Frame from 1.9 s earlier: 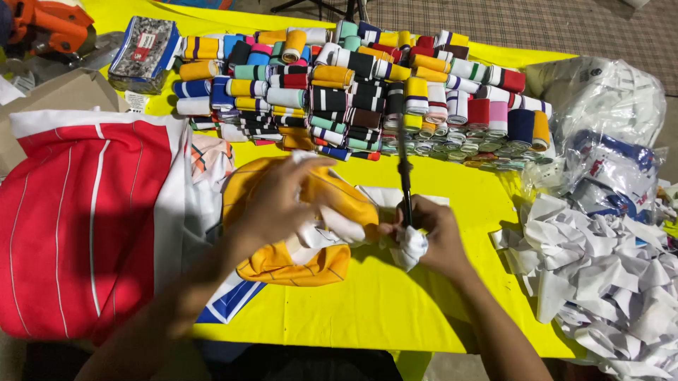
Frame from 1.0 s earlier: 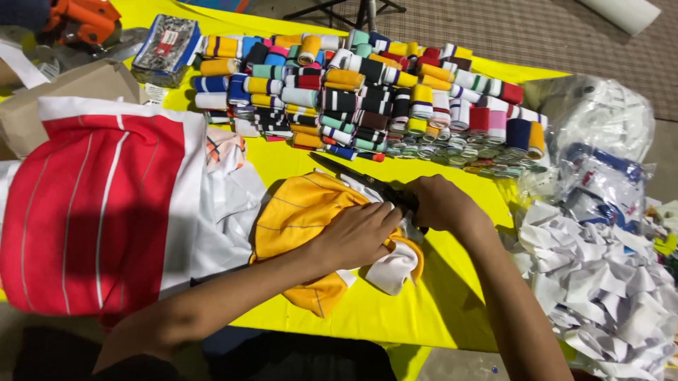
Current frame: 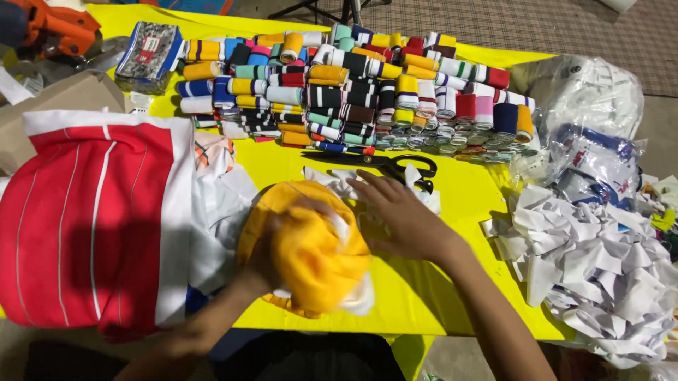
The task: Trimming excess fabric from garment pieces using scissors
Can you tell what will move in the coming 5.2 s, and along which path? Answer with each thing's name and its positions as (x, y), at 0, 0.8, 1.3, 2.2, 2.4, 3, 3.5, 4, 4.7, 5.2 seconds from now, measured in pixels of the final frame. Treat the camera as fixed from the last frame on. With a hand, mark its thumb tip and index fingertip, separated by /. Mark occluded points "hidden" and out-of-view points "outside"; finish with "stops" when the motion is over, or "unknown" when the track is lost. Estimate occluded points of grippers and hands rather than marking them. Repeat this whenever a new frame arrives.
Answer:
yellow pinstriped garment piece with white edges: (312, 249) (310, 200) (313, 190) (310, 210) (305, 209) (309, 212) (308, 212) (298, 208) (310, 204) (309, 214)
left hand: (329, 253)/(357, 216) (254, 130)/(293, 122) (270, 165)/(266, 124) (361, 240)/(348, 265) (335, 178)/(341, 218) (289, 175)/(301, 199) (358, 237)/(357, 217) (373, 247)/(338, 270) (350, 213)/(314, 160) (297, 155)/(307, 153)
right hand: (369, 244)/(349, 182) (339, 249)/(341, 172) (367, 181)/(366, 170) (417, 100)/(376, 123) (354, 208)/(343, 210) (414, 221)/(413, 193) (403, 223)/(387, 217) (355, 218)/(338, 172) (363, 172)/(359, 162) (349, 201)/(353, 177)

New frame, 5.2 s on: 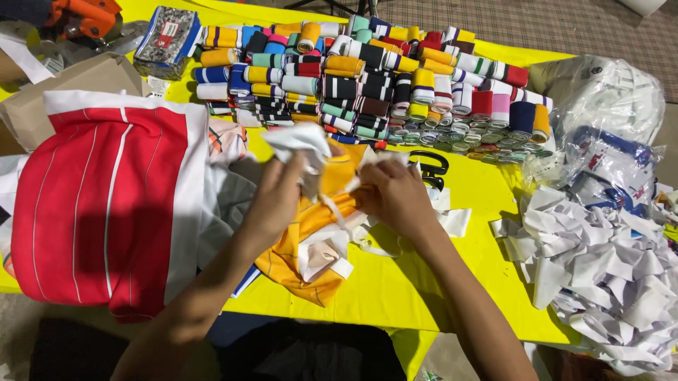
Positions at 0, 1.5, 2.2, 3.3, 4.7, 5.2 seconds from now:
yellow pinstriped garment piece with white edges: (318, 212) (332, 235) (334, 157) (323, 126) (358, 184) (364, 187)
left hand: (309, 153)/(318, 151) (354, 254)/(321, 180) (321, 194)/(330, 187) (304, 185)/(337, 160) (331, 135)/(355, 123) (309, 99)/(338, 119)
right hand: (357, 200)/(362, 177) (369, 215)/(358, 185) (396, 199)/(408, 143) (396, 162)/(416, 140) (414, 173)/(406, 187) (417, 205)/(412, 164)

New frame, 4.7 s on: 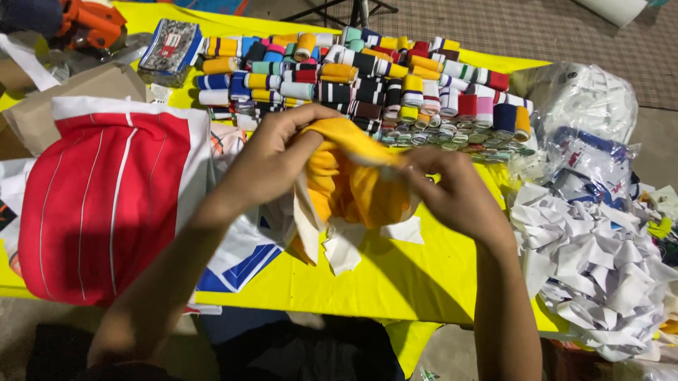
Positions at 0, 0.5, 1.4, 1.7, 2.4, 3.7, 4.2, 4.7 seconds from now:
yellow pinstriped garment piece with white edges: (350, 178) (354, 178) (358, 192) (411, 187) (383, 200) (360, 208) (379, 196) (326, 177)
left hand: (324, 131)/(346, 121) (303, 96)/(330, 116) (343, 169)/(359, 149) (337, 201)/(345, 201) (319, 212)/(319, 122) (290, 173)/(313, 174) (292, 194)/(301, 180) (202, 71)/(213, 62)
right hand: (401, 167)/(394, 180) (404, 195)/(398, 157) (422, 143)/(417, 147) (549, 102)/(520, 110) (455, 184)/(445, 195) (417, 185)/(454, 133) (438, 144)/(440, 132) (403, 211)/(442, 217)

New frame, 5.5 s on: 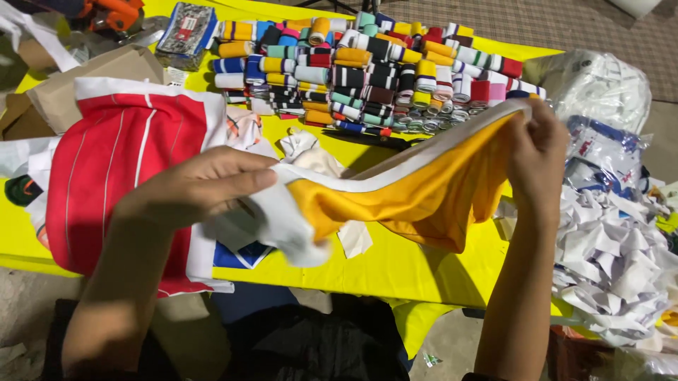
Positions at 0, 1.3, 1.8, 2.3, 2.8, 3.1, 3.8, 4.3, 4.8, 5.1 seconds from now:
yellow pinstriped garment piece with white edges: (408, 190) (317, 173) (296, 165) (271, 170) (341, 197) (303, 148) (336, 169) (329, 157) (341, 147) (333, 164)
left hand: (269, 180)/(297, 198) (199, 95)/(221, 85) (143, 64)/(153, 52) (100, 61)/(111, 59) (358, 190)/(363, 192) (272, 94)/(278, 86) (341, 186)/(333, 166) (326, 159)/(329, 142) (319, 152)/(331, 127) (341, 157)/(352, 143)
right hand: (511, 112)/(499, 117) (431, 198)/(425, 189) (467, 159)/(448, 146) (464, 169)/(449, 159) (372, 147)/(357, 147) (372, 197)/(360, 190) (400, 155)/(401, 150) (372, 203)/(368, 148) (424, 154)/(394, 155) (365, 214)/(379, 165)

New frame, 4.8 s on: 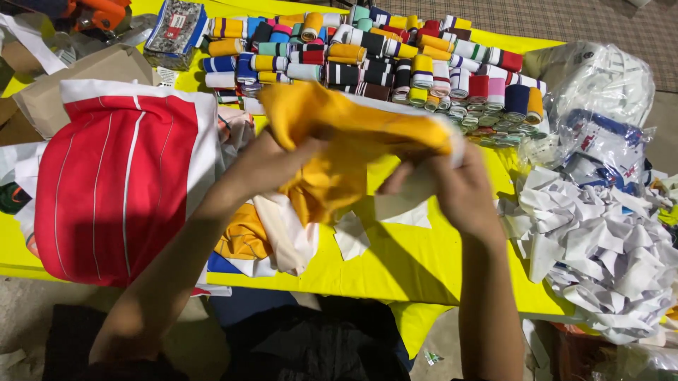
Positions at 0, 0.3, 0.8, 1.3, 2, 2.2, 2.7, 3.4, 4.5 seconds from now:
yellow pinstriped garment piece with white edges: (334, 148) (327, 166) (330, 172) (314, 210) (367, 168) (378, 169) (375, 175) (362, 168) (319, 160)
left hand: (312, 154)/(324, 128) (334, 159)/(345, 144) (344, 165)/(340, 138) (348, 185)/(339, 186) (355, 188)/(333, 190) (359, 163)/(328, 133) (323, 175)/(340, 162) (344, 182)/(316, 133) (282, 141)/(262, 128)
right hand: (419, 155)/(389, 157) (360, 217)/(374, 166) (356, 223)/(346, 161) (353, 189)/(361, 194) (427, 124)/(422, 106) (447, 145)/(435, 125) (460, 144)/(446, 131) (438, 137)/(422, 123) (417, 168)/(429, 155)

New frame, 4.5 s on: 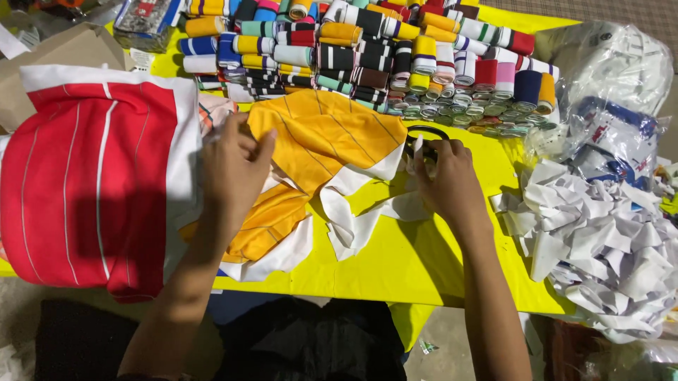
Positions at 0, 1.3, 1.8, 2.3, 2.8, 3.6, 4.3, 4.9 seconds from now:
black scissors: (422, 142) (417, 160) (434, 192) (441, 196) (387, 185) (398, 213) (399, 221) (380, 213)
left hand: (272, 133)/(250, 118) (328, 189)/(299, 196) (325, 188)/(325, 191) (330, 190)/(332, 196) (338, 192)/(339, 195) (331, 158)/(333, 155) (325, 161)/(323, 143) (340, 176)/(335, 158)
right hand: (418, 161)/(431, 146) (433, 187)/(439, 166) (456, 225)/(451, 215) (450, 259)/(437, 238) (421, 227)/(400, 225) (443, 256)/(416, 256) (455, 257)/(426, 256) (415, 263)/(400, 261)

